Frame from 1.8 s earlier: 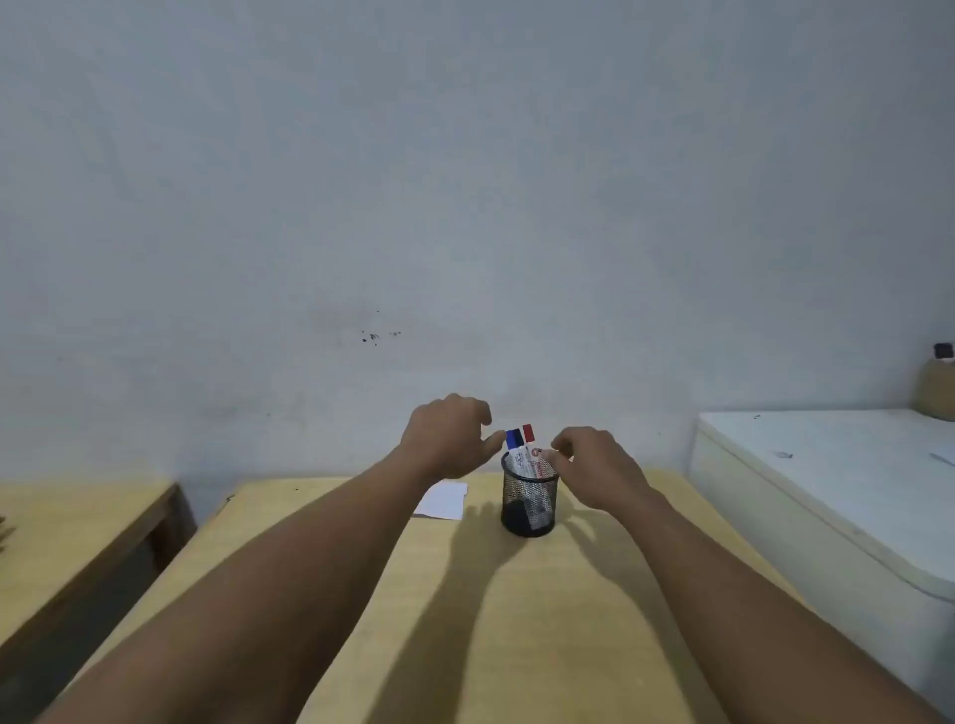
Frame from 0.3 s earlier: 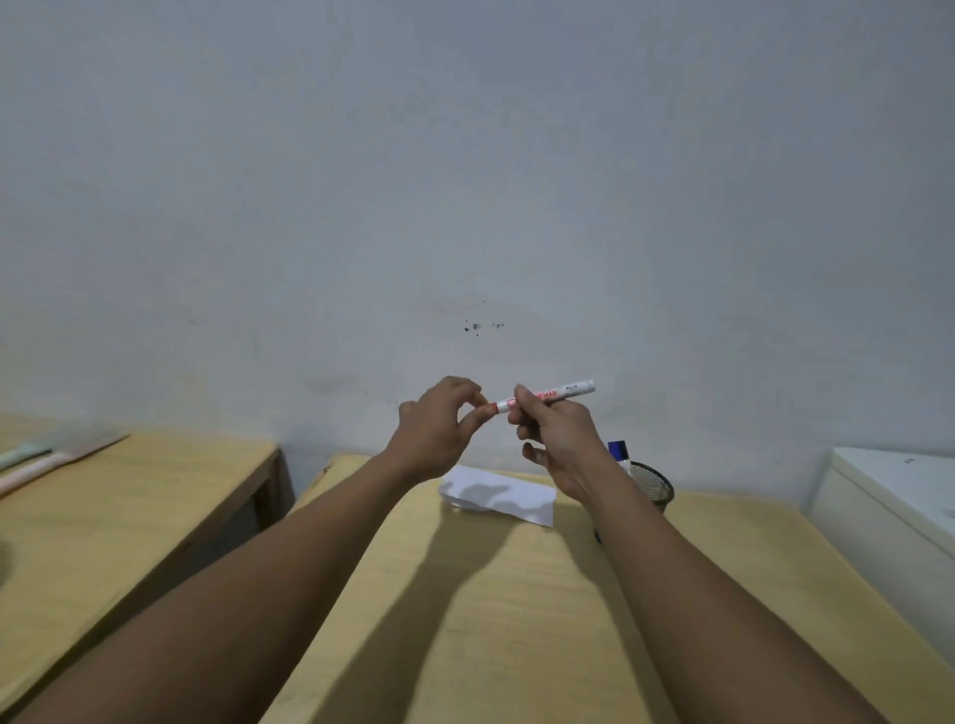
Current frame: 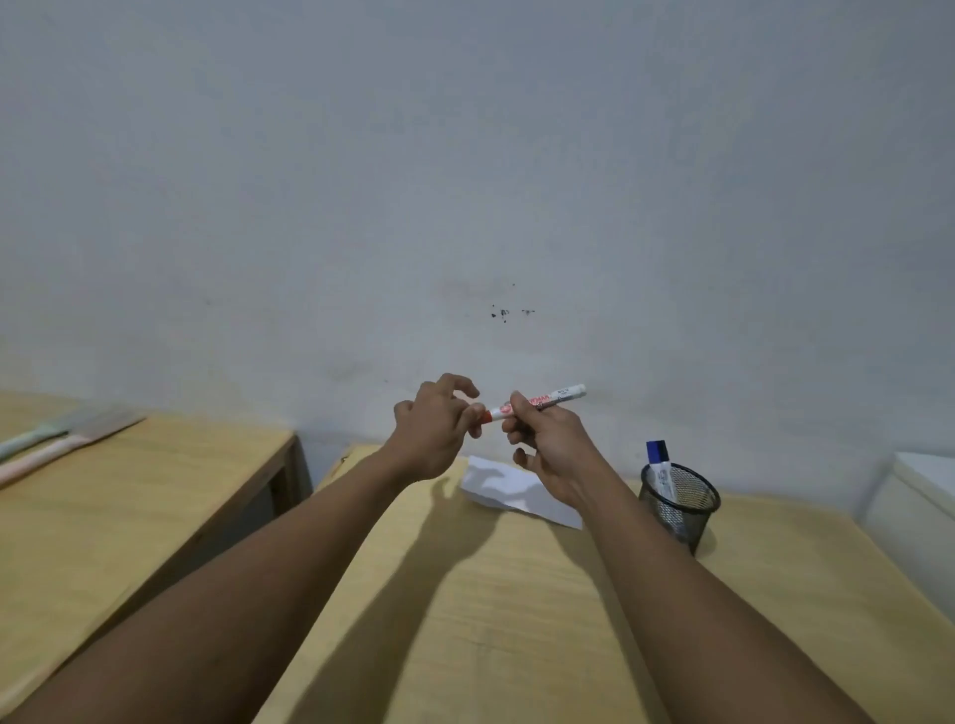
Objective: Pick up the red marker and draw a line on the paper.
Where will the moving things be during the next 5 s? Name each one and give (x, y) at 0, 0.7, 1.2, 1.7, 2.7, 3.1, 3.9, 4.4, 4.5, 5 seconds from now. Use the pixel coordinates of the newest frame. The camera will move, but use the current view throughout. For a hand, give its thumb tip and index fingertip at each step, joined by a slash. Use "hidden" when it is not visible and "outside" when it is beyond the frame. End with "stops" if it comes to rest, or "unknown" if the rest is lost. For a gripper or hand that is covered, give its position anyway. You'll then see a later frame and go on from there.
red marker: (533, 403) (518, 439) (518, 453) (505, 439) (498, 450) (498, 451) (503, 448) (508, 418) (522, 406) (622, 364)
red marker cap: (482, 417) (434, 464) (441, 468) (441, 468) (441, 468) (441, 468) (442, 467) (443, 425) (455, 416) (545, 384)
left hand: (476, 400)/(480, 440) (434, 471)/(437, 466) (442, 468)/(440, 462) (468, 500)/(473, 496) (461, 499)/(464, 503) (463, 500)/(468, 498) (440, 461)/(440, 442) (438, 415)/(438, 407) (450, 403)/(454, 402) (543, 383)/(545, 375)
right hand: (509, 395)/(500, 414) (498, 435)/(492, 439) (500, 448)/(493, 454) (476, 443)/(478, 446) (471, 453)/(473, 460) (473, 454)/(475, 462) (481, 443)/(481, 458) (480, 413)/(477, 421) (494, 399)/(491, 409) (586, 349)/(567, 377)

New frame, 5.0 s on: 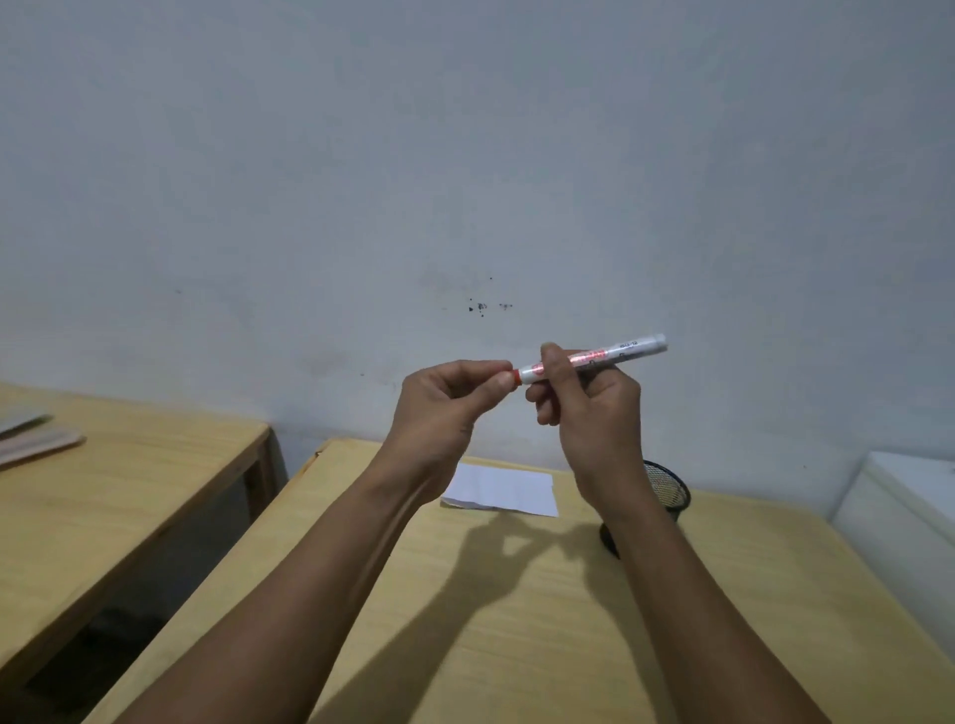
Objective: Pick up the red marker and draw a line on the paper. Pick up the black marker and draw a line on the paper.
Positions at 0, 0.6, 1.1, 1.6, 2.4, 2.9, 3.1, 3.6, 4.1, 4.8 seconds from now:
red marker: (588, 360) (656, 408) (674, 451) (646, 483) stops
black marker: hidden hidden hidden (648, 465) (648, 370) (542, 376) (522, 381) (509, 402) (499, 439) (498, 451)
red marker cap: (513, 379) (618, 399) (682, 411) (641, 448) stops
black marker cap: (636, 447) (636, 447) (642, 436) (648, 424) (576, 368) (472, 386) (456, 391) (431, 409) hidden hidden
left hand: (508, 379)/(510, 370) (655, 373)/(650, 367) (649, 432)/(627, 428) (651, 410)/(653, 417) (571, 348)/(571, 379) (465, 355)/(472, 416) (453, 360)/(460, 401) (429, 398)/(432, 409) (421, 445)/(411, 449) (434, 458)/(427, 451)
right hand: (551, 344)/(531, 373) (641, 416)/(648, 404) (676, 439)/(684, 385) (667, 457)/(655, 429) (597, 351)/(581, 368) (496, 372)/(484, 385) (477, 379)/(468, 387) (473, 394)/(465, 401) (467, 434)/(464, 439) (467, 446)/(462, 450)

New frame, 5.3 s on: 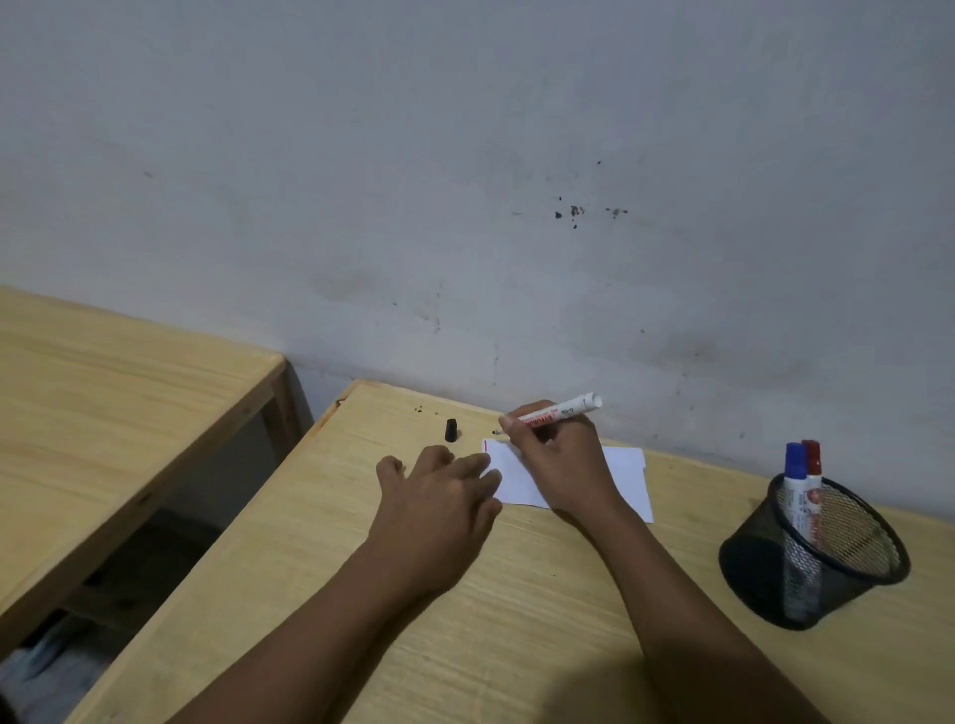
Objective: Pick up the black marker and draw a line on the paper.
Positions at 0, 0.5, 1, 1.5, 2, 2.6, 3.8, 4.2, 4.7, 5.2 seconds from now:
black marker: (551, 415) (550, 419) (546, 418) (548, 418) (563, 418) (595, 414) outside outside outside (905, 472)
black marker cap: (451, 430) (451, 430) (451, 430) (451, 430) (451, 430) (451, 430) (916, 409) outside outside (944, 406)
left hand: (494, 490)/(494, 480) (493, 507)/(498, 464) (494, 509)/(499, 464) (493, 510)/(498, 465) (494, 508)/(497, 464) (445, 435)/(448, 398) outside/(908, 376) outside outside (859, 449)/(797, 405)
right hand: (506, 415)/(506, 428) (507, 418)/(503, 429) (503, 420)/(504, 427) (505, 421)/(507, 442) (516, 417)/(516, 434) (541, 404)/(541, 423) outside outside outside (913, 470)/outside

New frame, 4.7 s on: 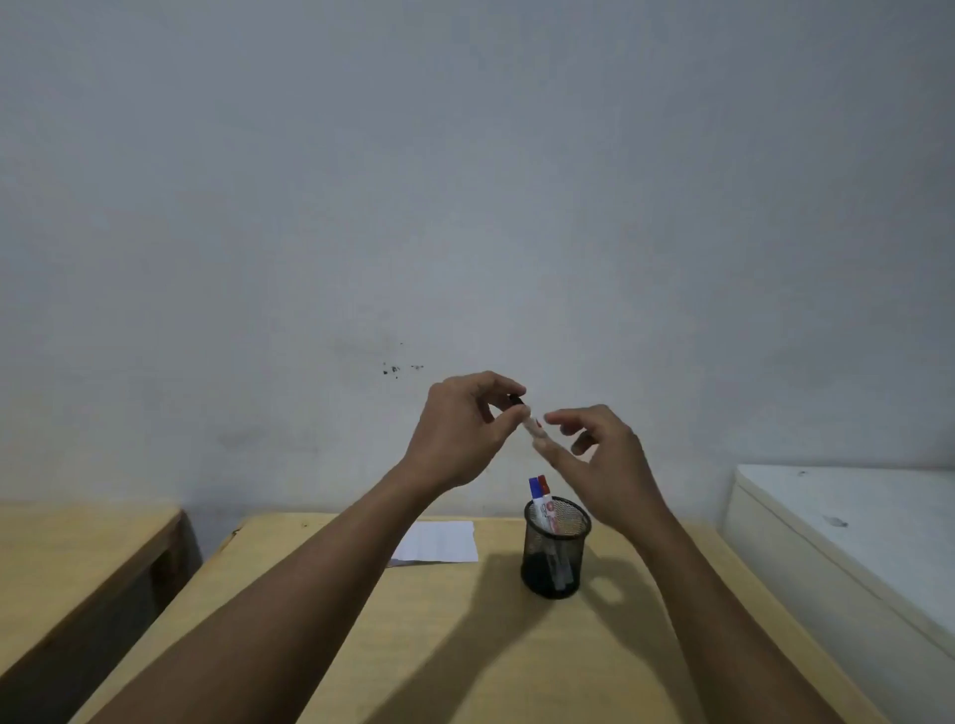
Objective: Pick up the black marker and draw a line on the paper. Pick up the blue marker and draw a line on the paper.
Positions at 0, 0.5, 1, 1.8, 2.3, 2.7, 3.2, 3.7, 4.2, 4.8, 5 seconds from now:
black marker: (534, 427) (568, 473) (566, 495) (558, 520) stops
blue marker: (546, 524) (546, 524) (546, 524) (534, 488) (519, 447) (534, 424) (422, 440) (415, 473) (411, 489) (407, 497) (406, 496)
black marker cap: (516, 403) (571, 436) (562, 463) (550, 481) stops
blue marker cap: (536, 487) (536, 487) (536, 487) (524, 455) (491, 418) (482, 433) (371, 461) (322, 531) stops
left hand: (526, 404)/(526, 389) (539, 464)/(519, 451) (543, 480)/(525, 471) (530, 455)/(523, 440) (499, 416)/(496, 413) (481, 412)/(483, 441) (356, 441)/(368, 472) (323, 532)/(327, 527) (330, 527)/(327, 510) (369, 568)/(366, 558) (369, 569)/(367, 550)
right hand: (536, 436)/(544, 416) (563, 469)/(572, 428) (563, 491)/(558, 443) (566, 472)/(562, 437) (536, 449)/(535, 440) (511, 416)/(501, 428) (402, 431)/(389, 451) (396, 467)/(389, 482) (383, 495)/(387, 503) (379, 500)/(380, 508) (379, 499)/(379, 510)

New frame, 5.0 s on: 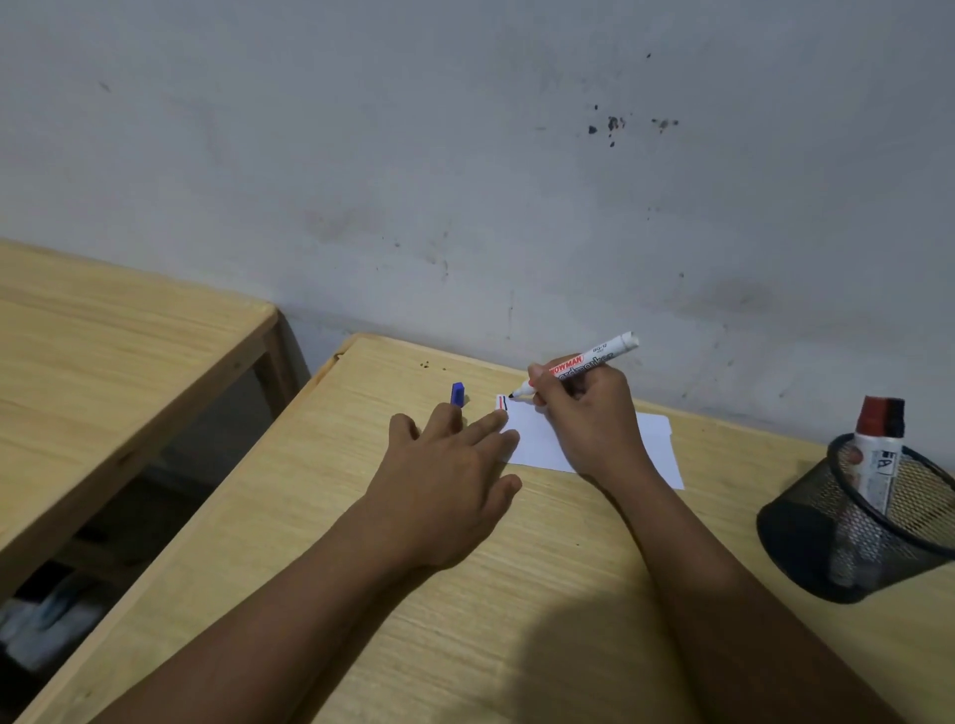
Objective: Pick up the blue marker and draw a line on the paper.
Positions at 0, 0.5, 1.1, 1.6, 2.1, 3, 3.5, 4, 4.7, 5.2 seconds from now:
blue marker: (576, 366) (572, 366) (576, 366) (596, 374) (696, 392) hidden hidden hidden outside outside
blue marker cap: (458, 394) (458, 394) (458, 394) (458, 394) (462, 395) outside outside outside outside outside
left hand: (517, 471)/(511, 434) (518, 471)/(513, 431) (518, 469)/(513, 428) (518, 480)/(514, 434) (471, 391)/(477, 378) outside unknown
right hand: (536, 363)/(532, 378) (531, 367)/(528, 378) (536, 368)/(535, 382) (546, 371)/(550, 387) (633, 382)/(629, 396) unknown

